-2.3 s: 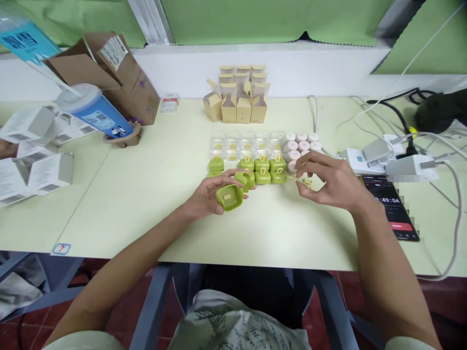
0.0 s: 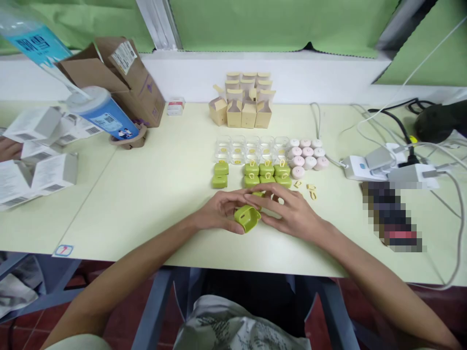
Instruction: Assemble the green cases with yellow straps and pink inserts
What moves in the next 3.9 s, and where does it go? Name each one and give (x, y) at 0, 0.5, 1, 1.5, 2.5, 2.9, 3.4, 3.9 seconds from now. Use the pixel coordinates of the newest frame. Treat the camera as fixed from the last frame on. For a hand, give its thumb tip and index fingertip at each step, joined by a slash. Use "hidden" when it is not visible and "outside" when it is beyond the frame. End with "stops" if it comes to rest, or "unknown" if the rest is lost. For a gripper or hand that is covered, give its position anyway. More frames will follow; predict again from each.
green case: (247, 218) (247, 200) (240, 181) (243, 200) (237, 175) (235, 166) stops
green case: (255, 195) (271, 196) (255, 206) (248, 217) (233, 180) stops
yellow strap: (259, 216) (279, 206) (300, 196) (300, 196) (300, 196) (300, 196) (300, 196) hidden
left hand: (241, 240)/(256, 205) (247, 216)/(254, 188) (239, 195)/(249, 175) (238, 208)/(249, 195) (219, 188)/(225, 177) (221, 180)/(223, 166) (214, 162)/(218, 154) (215, 162)/(211, 152)
right hand: (258, 210)/(245, 197) (269, 207)/(263, 194) (255, 219)/(256, 207) (248, 225)/(253, 217) (232, 191)/(231, 181) (238, 183)/(232, 178) (252, 130)/(245, 133) (244, 141)/(232, 131)

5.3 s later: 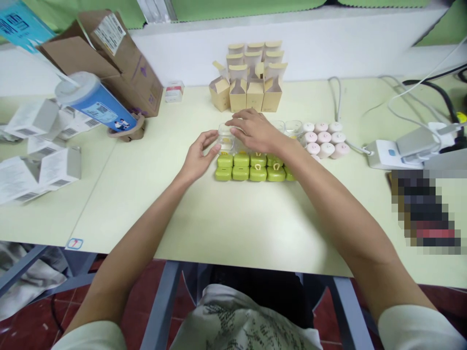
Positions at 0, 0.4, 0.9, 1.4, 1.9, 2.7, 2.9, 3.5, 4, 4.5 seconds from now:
green case: (258, 160) (258, 160) (258, 160) (259, 159) (263, 183) (226, 204) (233, 206) stops
green case: (258, 174) (258, 174) (258, 174) (258, 172) (262, 198) (229, 222) (237, 225) (259, 239) (269, 260) (272, 263)
green case: (274, 161) (274, 161) (275, 160) (275, 159) (279, 185) (243, 200) (250, 203) stops
green case: (276, 174) (276, 174) (276, 173) (276, 173) (281, 200) (247, 219) (254, 223) (285, 230) (291, 248) (271, 242)
yellow strap: (277, 167) (277, 167) (277, 166) (277, 165) (280, 192) hidden hidden hidden hidden hidden
yellow strap: hidden hidden hidden hidden hidden (242, 193) (249, 195) (253, 197) stops
yellow strap: (258, 153) (258, 153) hidden hidden hidden (225, 200) (231, 202) stops
left hand: (221, 145)/(218, 132) (218, 147)/(218, 128) (219, 160)/(216, 132) (257, 180)/(260, 162) (262, 203)/(266, 189) (229, 227)/(235, 209) (230, 225)/(242, 211) (257, 228)/(261, 223) (293, 270)/(283, 234) (266, 241)/(289, 239)
right hand: (232, 127)/(226, 126) (250, 123)/(237, 118) (256, 164)/(253, 158) (271, 181)/(273, 158) (279, 203)/(275, 186) (247, 225)/(234, 203) (259, 219)/(238, 205) (285, 222)/(279, 217) (290, 236)/(295, 236) (272, 241)/(273, 247)

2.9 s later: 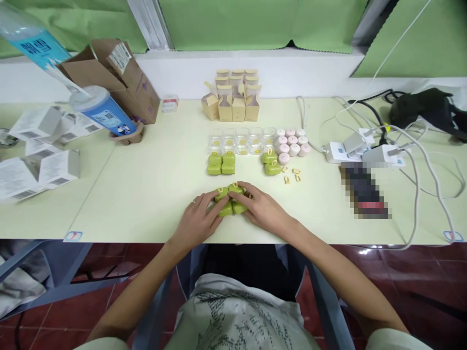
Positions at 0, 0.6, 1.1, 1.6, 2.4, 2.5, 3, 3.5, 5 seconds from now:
green case: (225, 207) (243, 215) (245, 215) (246, 214) (249, 213) (249, 213) (249, 213) (242, 217) (195, 185)
green case: (239, 205) (262, 207) (263, 212) (249, 210) (251, 207) (252, 204) (203, 191) (208, 194) (208, 194)
left hand: (220, 210)/(229, 196) (242, 209)/(245, 206) (267, 232)/(256, 200) (248, 216)/(262, 206) (248, 213)/(265, 204) (242, 208)/(257, 199) (206, 196)/(198, 184) (243, 225)/(249, 208) (197, 186)/(195, 179)
right hand: (244, 204)/(226, 194) (263, 203)/(259, 200) (264, 206)/(268, 207) (251, 213)/(252, 216) (255, 215)/(254, 212) (264, 209)/(263, 206) (275, 201)/(272, 202) (248, 214)/(241, 216) (262, 200)/(243, 193)

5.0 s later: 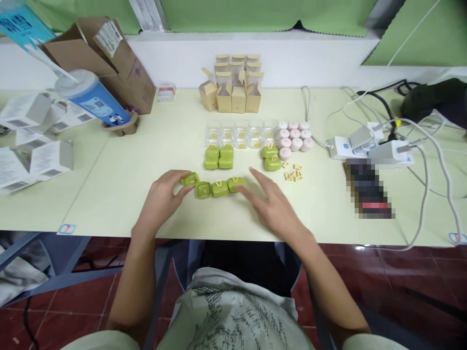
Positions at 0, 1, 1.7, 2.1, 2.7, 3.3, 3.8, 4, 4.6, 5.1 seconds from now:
green case: (220, 189) (220, 189) (220, 189) (220, 189) (220, 189) (220, 189) (226, 186) (233, 190) (249, 204) (236, 207)
green case: (236, 185) (247, 199) (246, 202) (245, 204) (264, 194) (244, 201) stops
yellow strap: (236, 180) hidden hidden hidden (274, 193) (293, 176) hidden hidden hidden hidden
left hand: (193, 181)/(191, 173) (240, 202)/(252, 193) (246, 207)/(253, 194) (245, 210)/(250, 198) (249, 205)/(250, 190) (254, 211)/(254, 189) (228, 193)/(232, 178) (236, 200)/(233, 178) (251, 216)/(248, 201) (250, 215)/(250, 203)
right hand: (260, 197)/(240, 190) (247, 199)/(247, 203) (247, 204)/(247, 203) (245, 208)/(247, 207) (268, 198)/(271, 194) (293, 180)/(293, 178) (264, 190)/(264, 190) (245, 200)/(250, 191) (242, 211)/(255, 190) (240, 214)/(252, 194)

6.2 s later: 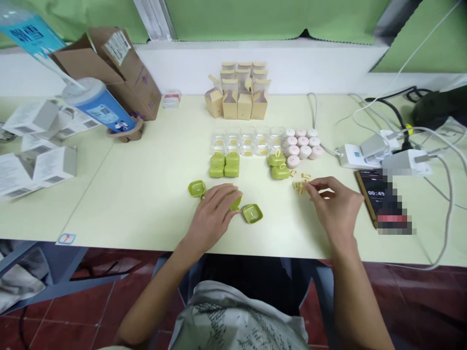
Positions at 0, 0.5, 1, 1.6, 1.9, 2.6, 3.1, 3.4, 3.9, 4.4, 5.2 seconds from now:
green case: (235, 202) (238, 199) (241, 196) (242, 194) (244, 196) (248, 189) (249, 163) (247, 158) stops
green case: (196, 189) (196, 189) (196, 189) (196, 189) (196, 189) (196, 189) (196, 189) (196, 189) (196, 189) (222, 200) (253, 202)
green case: (252, 213) (258, 208) (252, 221) (250, 217) (251, 210) (250, 201) (250, 173) (247, 169) stops
green case: (208, 199) (208, 199) (208, 199) (208, 199) (208, 199) (208, 199) (208, 199) (208, 199) (207, 201) (252, 202) (265, 210)
left hand: (238, 205)/(242, 194) (236, 206)/(250, 193) (239, 205)/(252, 197) (238, 204)/(250, 195) (239, 204)/(251, 194) (212, 172)/(216, 164) (215, 176)/(215, 160) (216, 176)/(216, 159) (199, 198)/(200, 172) (220, 206)/(229, 193) (263, 201)/(258, 194)
right hand: (307, 182)/(312, 184) (258, 218)/(250, 199) (263, 204)/(259, 201) (256, 224)/(246, 212) (249, 220)/(250, 206) (250, 206)/(248, 186) (249, 177)/(247, 162) (246, 173)/(247, 158) (209, 212)/(208, 190) (255, 207)/(251, 205) (264, 220)/(261, 201)

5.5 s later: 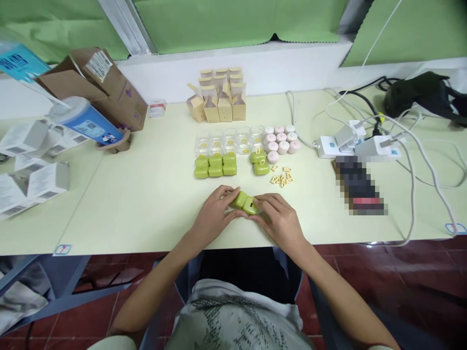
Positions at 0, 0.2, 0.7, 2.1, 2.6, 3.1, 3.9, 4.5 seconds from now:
green case: (239, 199) (241, 198) (244, 197) (242, 161) (243, 158) stops
green case: (250, 205) (250, 206) (250, 207) (244, 172) (243, 168) stops
green case: (258, 157) (258, 157) (258, 157) (258, 157) (258, 157) (257, 157) (257, 157) (251, 187)
green case: (261, 168) (261, 168) (261, 168) hidden hidden hidden (258, 167) (258, 201)
left hand: (245, 210)/(243, 189) (246, 211)/(246, 186) (243, 209)/(251, 187) (205, 178)/(196, 161) (206, 178)/(197, 161) (206, 177)/(198, 161) (211, 178)/(193, 155) (214, 186)/(207, 168)
right hand: (248, 214)/(250, 205) (248, 216)/(251, 202) (248, 217)/(249, 198) (248, 177)/(243, 168) (249, 171)/(245, 173) (241, 173)/(239, 168) (256, 160)/(256, 153) (255, 202)/(250, 186)

